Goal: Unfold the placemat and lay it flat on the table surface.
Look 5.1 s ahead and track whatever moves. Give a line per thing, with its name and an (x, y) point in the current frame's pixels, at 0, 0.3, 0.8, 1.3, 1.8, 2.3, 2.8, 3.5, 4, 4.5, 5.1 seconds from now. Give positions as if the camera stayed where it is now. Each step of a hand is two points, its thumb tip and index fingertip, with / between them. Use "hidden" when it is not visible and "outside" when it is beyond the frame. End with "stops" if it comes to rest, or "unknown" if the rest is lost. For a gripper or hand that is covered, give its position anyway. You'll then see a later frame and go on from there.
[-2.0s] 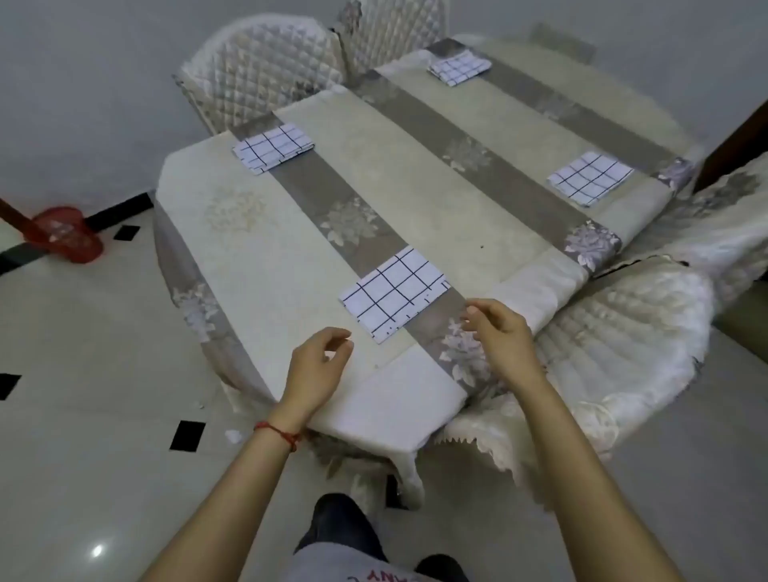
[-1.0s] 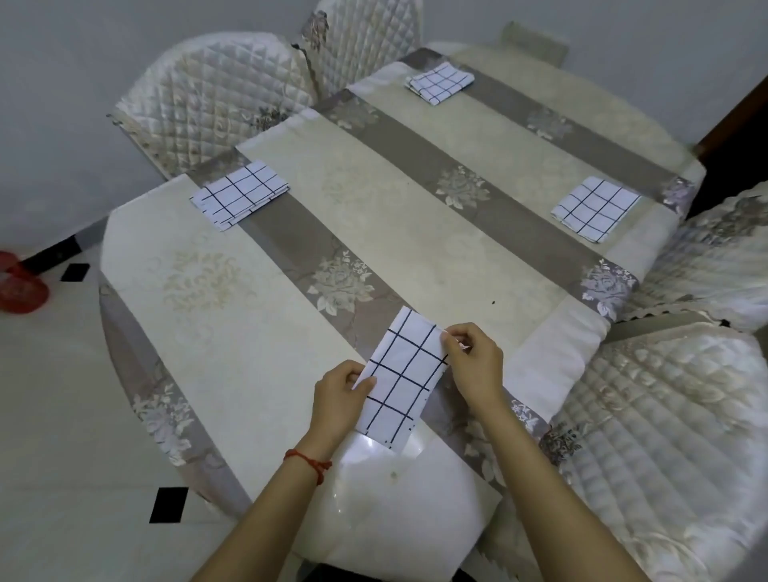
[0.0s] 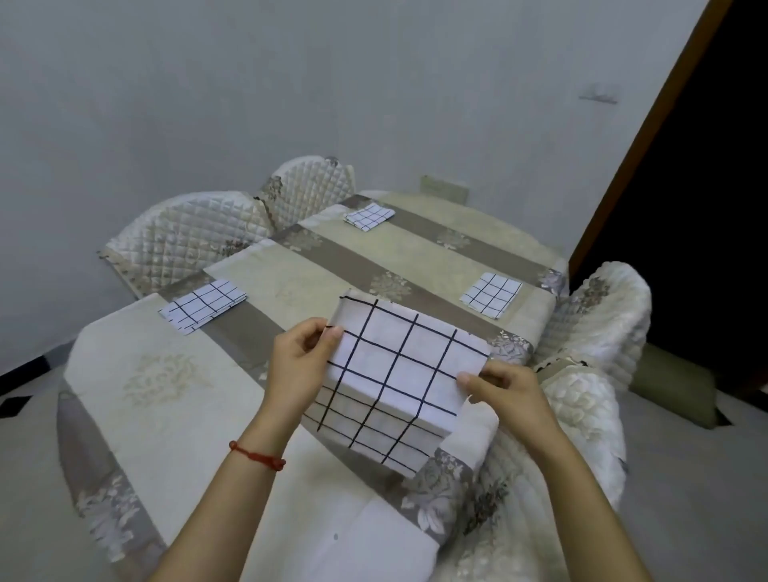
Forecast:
white grid-pattern placemat: (394, 379) (401, 365) (442, 409) (425, 409) (467, 401) (456, 399) (447, 396) (412, 377) (458, 409) (471, 418) (453, 409)
left hand: (339, 324)/(343, 338) (335, 328)/(344, 340) (419, 328)/(436, 348) (345, 336)/(349, 343) (390, 336)/(379, 309) (433, 304)/(438, 321) (414, 299)/(424, 306) (341, 270)/(344, 264) (415, 286)/(422, 284) (436, 295)/(446, 298) (435, 301)/(442, 306)
right hand: (455, 372)/(467, 393) (463, 351)/(468, 367) (426, 361)/(446, 371) (476, 348)/(496, 361) (470, 312)/(470, 316) (479, 328)/(483, 335) (459, 327)/(482, 339) (512, 330)/(515, 339) (450, 324)/(444, 335) (447, 307)/(444, 311) (435, 317)/(461, 330)

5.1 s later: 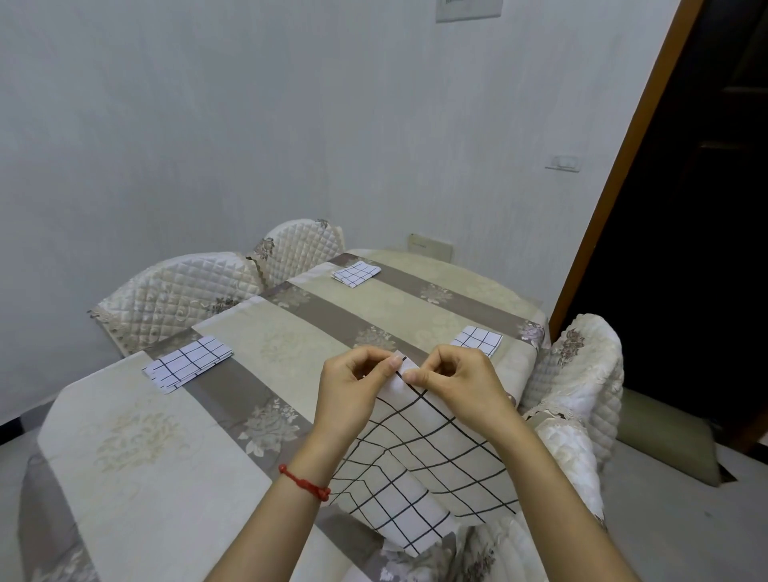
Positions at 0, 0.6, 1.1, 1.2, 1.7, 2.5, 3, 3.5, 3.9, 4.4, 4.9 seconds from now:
white grid-pattern placemat: (414, 462) (420, 473) (416, 484) (420, 487) (402, 465) (453, 419) (423, 451) (375, 458) (371, 466) (361, 466) (343, 455)
left hand: (398, 356)/(404, 361) (399, 367)/(401, 353) (410, 361)/(413, 362) (408, 362)/(415, 363) (364, 345)/(368, 346) (271, 377)/(269, 378) (201, 415)/(195, 417) (207, 465)/(209, 465) (212, 492)/(215, 491) (224, 502)/(206, 509) (200, 483)/(180, 488)
right hand: (398, 371)/(421, 383) (400, 377)/(423, 391) (404, 376)/(401, 362) (406, 373)/(404, 363) (440, 356)/(444, 362) (533, 288)/(535, 288) (464, 277)/(462, 279) (406, 331)/(407, 334) (386, 359)/(388, 359) (380, 371)/(378, 368) (362, 358)/(361, 357)

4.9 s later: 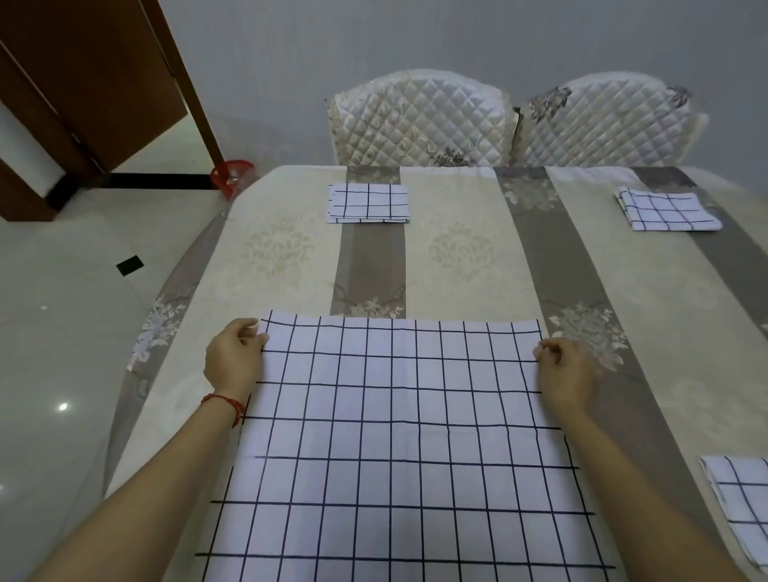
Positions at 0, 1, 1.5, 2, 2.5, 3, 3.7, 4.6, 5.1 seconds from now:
white grid-pattern placemat: (403, 442) (404, 448) (404, 452) (428, 451) stops
white grid-pattern placemat: (746, 506) (746, 506) (746, 506) (746, 506) (746, 506) (746, 506) (746, 506) outside outside
left hand: (263, 334)/(251, 323) (341, 426)/(321, 402) (256, 477)/(224, 458) (331, 474)/(318, 445) (374, 453)/(354, 413) (375, 452)/(359, 414) (742, 511)/(697, 476) outside outside
right hand: (540, 348)/(539, 346) (479, 419)/(493, 392) (551, 470)/(580, 460) (473, 465)/(492, 434) (511, 463)/(535, 438) (543, 513)/(557, 464) outside outside outside

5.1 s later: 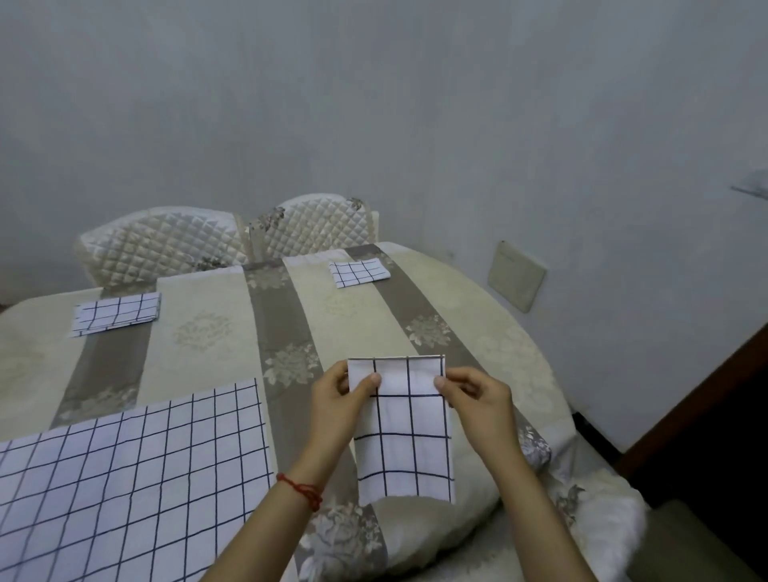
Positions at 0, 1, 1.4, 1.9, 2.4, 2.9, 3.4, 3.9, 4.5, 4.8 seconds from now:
white grid-pattern placemat: (401, 427) (446, 412) (446, 390) (465, 373) (499, 411) (463, 394) (500, 411) (475, 413) (475, 427) (470, 422)
left hand: (375, 371)/(375, 358) (423, 363)/(420, 345) (426, 315)/(429, 325) (390, 314)/(382, 303) (456, 338)/(461, 355) (384, 341)/(380, 333) (464, 329)/(471, 336) (407, 296)/(392, 280) (466, 339)/(476, 353) (458, 333)/(470, 344)
right hand: (433, 379)/(435, 375) (451, 343)/(446, 341) (468, 367)/(486, 381) (492, 330)/(523, 351) (464, 356)/(485, 371) (514, 330)/(512, 339) (507, 359)/(515, 371) (517, 343)/(532, 365) (464, 354)/(474, 367) (481, 342)/(469, 348)

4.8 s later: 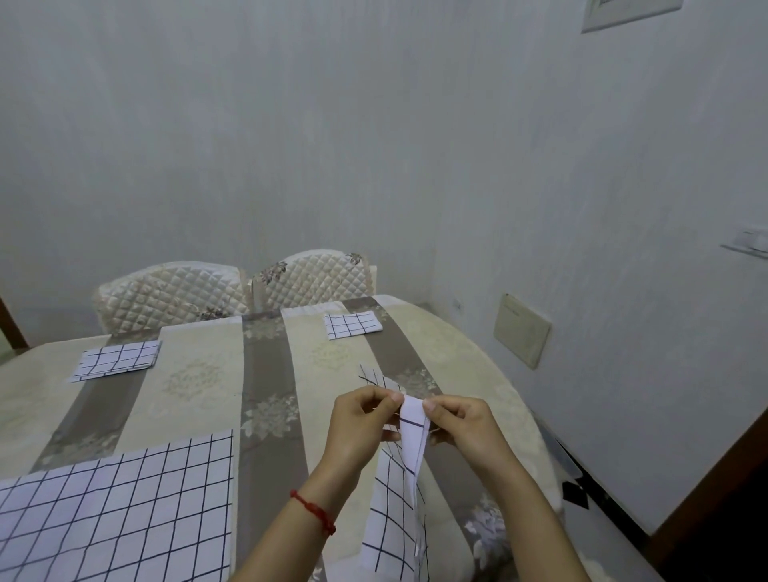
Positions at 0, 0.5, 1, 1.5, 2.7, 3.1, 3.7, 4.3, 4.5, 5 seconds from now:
white grid-pattern placemat: (398, 486) (401, 485) (391, 437) (365, 337) (392, 450) (396, 453) (399, 468) (393, 474) stops
left hand: (397, 392)/(407, 403) (382, 391)/(391, 404) (294, 358)/(299, 370) (252, 274)/(260, 279) (299, 495)/(299, 502) (315, 507)/(301, 505) (298, 526)/(298, 535) (367, 462)/(350, 455) (365, 470)/(341, 459) (362, 482)/(334, 467)
right hand: (421, 401)/(405, 407) (430, 391)/(427, 403) (467, 347)/(463, 354) (485, 276)/(482, 277) (477, 451)/(478, 442) (446, 471)/(450, 443) (448, 484)/(455, 456) (419, 437)/(418, 420) (421, 444)/(420, 423) (419, 450)/(419, 427)

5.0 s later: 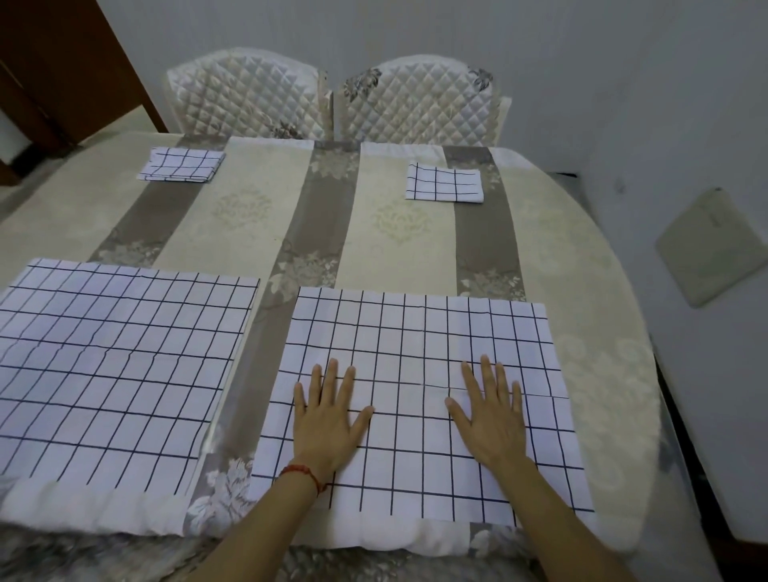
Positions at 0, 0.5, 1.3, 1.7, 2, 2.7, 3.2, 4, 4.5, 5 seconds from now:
left hand: (368, 400)/(347, 366) (372, 393)/(354, 361) (437, 347)/(430, 319) (395, 354)/(384, 331) (404, 384)/(392, 349) (588, 493)/(577, 477) outside outside (717, 349)/(736, 358) (641, 255)/(656, 258)
right hand: (451, 397)/(469, 361) (443, 388)/(461, 358) (435, 344)/(438, 318) (483, 358)/(494, 337) (471, 385)/(482, 359) outside outside outside outside (748, 244)/(733, 249)

